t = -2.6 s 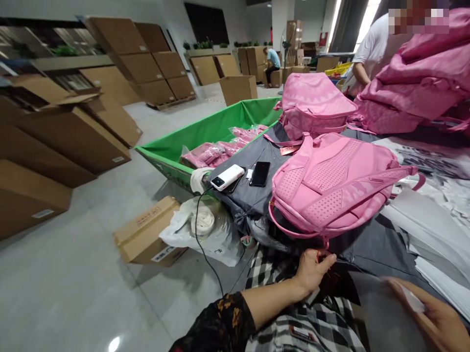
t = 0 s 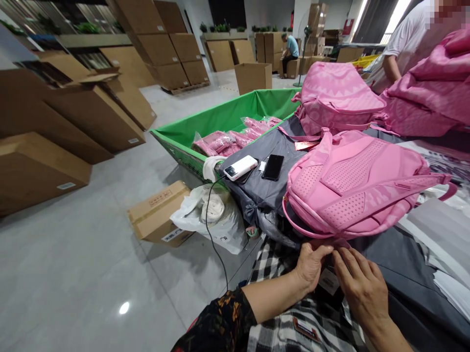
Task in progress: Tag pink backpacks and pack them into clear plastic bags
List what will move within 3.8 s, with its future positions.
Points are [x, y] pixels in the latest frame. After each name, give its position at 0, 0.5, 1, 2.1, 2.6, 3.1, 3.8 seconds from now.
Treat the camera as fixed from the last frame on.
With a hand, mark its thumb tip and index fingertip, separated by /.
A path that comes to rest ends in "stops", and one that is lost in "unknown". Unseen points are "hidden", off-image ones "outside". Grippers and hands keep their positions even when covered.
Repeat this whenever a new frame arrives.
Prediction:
white tissue paper sheet: [332, 269] [332, 269] [332, 270] [352, 284] [347, 282] [348, 280] [348, 274]
left hand: [335, 246]/[338, 242] [335, 244]/[330, 244] [346, 246]/[338, 248] [347, 252]/[336, 243] [341, 251]/[329, 243] [346, 254]/[333, 246] [354, 255]/[351, 244]
right hand: [341, 264]/[333, 254] [343, 247]/[342, 241] [340, 253]/[333, 250] [463, 295]/[446, 291] outside unknown

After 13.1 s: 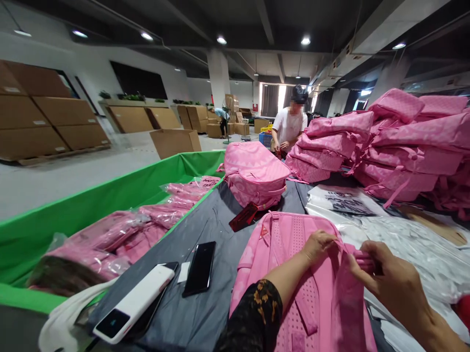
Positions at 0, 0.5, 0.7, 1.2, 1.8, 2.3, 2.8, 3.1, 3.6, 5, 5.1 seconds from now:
pink backpack: [305, 288] [318, 309] [320, 317] [313, 321] [297, 290] [290, 302] [296, 322] [303, 330] [296, 294] [294, 276] [295, 279]
left hand: [332, 241]/[338, 243] [373, 244]/[378, 238] [332, 230]/[336, 235] outside [282, 233]/[280, 215] [269, 220]/[269, 222] [270, 246]/[274, 245] [279, 243]/[278, 246] [308, 255]/[301, 231] [305, 255]/[300, 232] [304, 252]/[298, 231]
right hand: [349, 255]/[358, 254] [389, 221]/[386, 228] [389, 213]/[381, 219] [299, 222]/[306, 218] [310, 233]/[312, 228] [305, 242]/[307, 240] [307, 258]/[309, 256] [302, 255]/[305, 254] [304, 231]/[300, 229] [267, 228]/[269, 221] [263, 229]/[267, 222]

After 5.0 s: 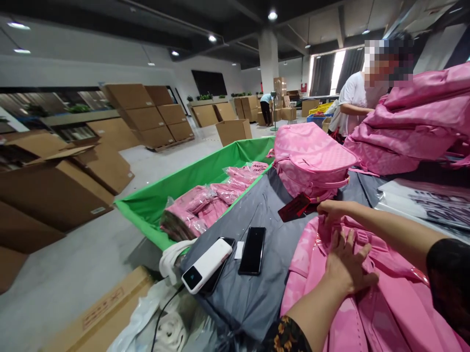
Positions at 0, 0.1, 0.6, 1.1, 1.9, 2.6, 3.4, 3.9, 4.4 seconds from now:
pink backpack: [360, 298] [363, 303] [355, 312] [363, 305] [370, 314] [375, 312] [369, 350] [350, 293] [350, 293]
clear plastic bag with black print: [433, 205] [433, 205] [433, 205] [433, 205] [433, 205] [433, 205] [433, 205] [433, 205] [451, 214]
left hand: [380, 277]/[371, 243] [377, 272]/[369, 242] [375, 270]/[364, 244] [375, 254]/[367, 228] [417, 351]/[399, 342] [382, 334]/[372, 298] outside/[379, 301] [397, 319]/[379, 270] [382, 313]/[371, 268]
right hand: [321, 226]/[325, 219] [316, 226]/[321, 219] [323, 220]/[318, 217] [372, 223]/[373, 221] [362, 301]/[348, 283] outside [391, 294]/[379, 290] [418, 227]/[421, 231] [436, 215]/[435, 220]

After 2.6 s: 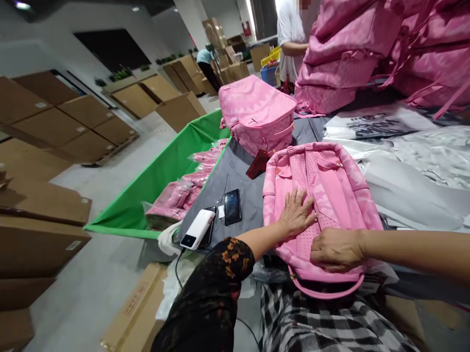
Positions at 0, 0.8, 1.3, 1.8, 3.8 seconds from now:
pink backpack: [321, 210] [320, 231] [307, 207] stops
left hand: [320, 218]/[317, 202] [331, 217]/[318, 202] [328, 206]/[319, 184] [323, 208]/[316, 185] [296, 219]/[298, 220]
right hand: [320, 271]/[323, 271] [326, 195]/[320, 196] [349, 147]/[351, 149] [362, 133]/[362, 138] unknown

